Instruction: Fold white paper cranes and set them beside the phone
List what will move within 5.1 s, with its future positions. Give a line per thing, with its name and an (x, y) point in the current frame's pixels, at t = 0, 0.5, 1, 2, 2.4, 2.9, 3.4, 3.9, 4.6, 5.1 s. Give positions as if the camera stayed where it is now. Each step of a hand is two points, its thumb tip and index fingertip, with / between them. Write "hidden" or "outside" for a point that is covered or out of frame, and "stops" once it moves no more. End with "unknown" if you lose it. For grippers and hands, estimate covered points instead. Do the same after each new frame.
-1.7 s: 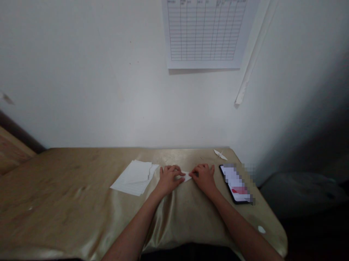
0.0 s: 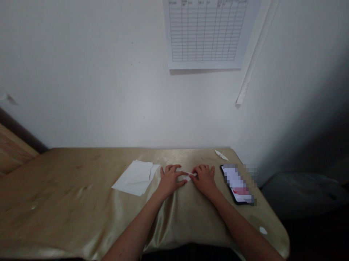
right hand: (191, 175)/(193, 174) (195, 175)/(195, 171) (201, 173)/(197, 171) (196, 174)/(197, 170) (192, 180)/(196, 170) (190, 182)/(195, 172) (194, 177)/(196, 171) (199, 170)/(198, 169) (198, 171)/(198, 170) (191, 180)/(196, 170)

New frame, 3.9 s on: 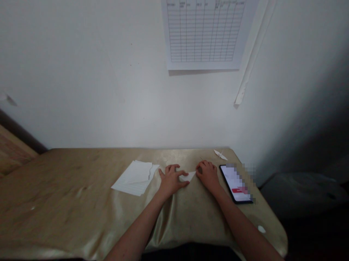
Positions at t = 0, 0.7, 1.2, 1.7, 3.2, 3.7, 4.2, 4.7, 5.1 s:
right hand: (198, 170)/(197, 169) (197, 171)/(197, 170) (190, 180)/(195, 170) (190, 181)/(194, 170) (190, 180)/(190, 175) (190, 180)/(191, 175) (190, 180)/(191, 176) (192, 178)/(191, 176) (193, 178)/(189, 171)

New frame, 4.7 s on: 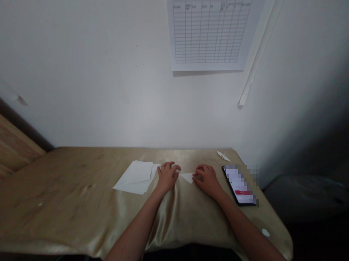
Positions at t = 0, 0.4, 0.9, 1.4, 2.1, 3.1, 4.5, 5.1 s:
left hand: (177, 173)/(180, 170) (183, 179)/(184, 175) (183, 176)/(183, 168) (188, 178)/(189, 175) (191, 179)/(191, 174) (190, 180)/(190, 174) (184, 182)/(188, 177) (187, 182)/(190, 174)

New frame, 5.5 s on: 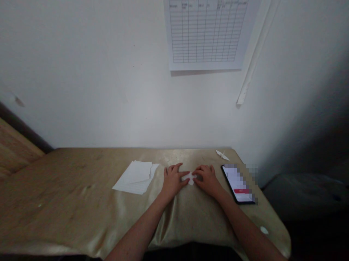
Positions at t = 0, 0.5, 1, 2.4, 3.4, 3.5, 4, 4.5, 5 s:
right hand: (195, 179)/(192, 176) (193, 178)/(189, 173) (192, 178)/(189, 173) (193, 179)/(188, 172) (195, 177)/(198, 179) (195, 178)/(198, 179) (194, 178)/(190, 172) stops

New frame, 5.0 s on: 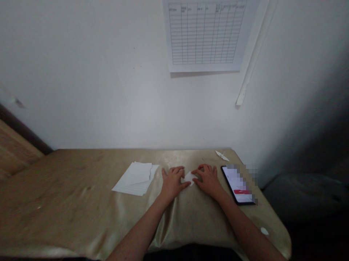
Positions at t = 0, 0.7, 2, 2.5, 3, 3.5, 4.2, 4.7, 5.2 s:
left hand: (189, 183)/(186, 178) (190, 184)/(189, 174) (188, 184)/(189, 178) (187, 183)/(189, 180) (188, 181)/(189, 181) (189, 181)/(189, 181) (187, 175)/(188, 175) (187, 178)/(186, 175) (189, 184)/(191, 179)
right hand: (194, 179)/(192, 173) (194, 179)/(193, 174) (199, 177)/(196, 175) (198, 179)/(196, 176) (198, 180)/(195, 176) (198, 181)/(194, 177) (196, 179)/(194, 171) (200, 173)/(197, 175) (194, 182)/(192, 173)

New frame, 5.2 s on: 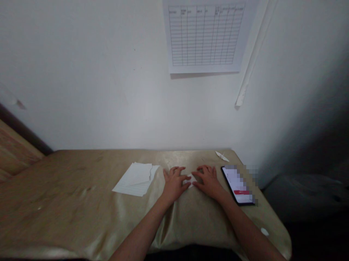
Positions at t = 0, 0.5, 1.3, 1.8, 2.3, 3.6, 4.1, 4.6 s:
left hand: (189, 185)/(191, 179) (189, 184)/(191, 176) (184, 183)/(183, 182) (187, 184)/(188, 174) (189, 184)/(189, 175) (190, 186)/(189, 179) stops

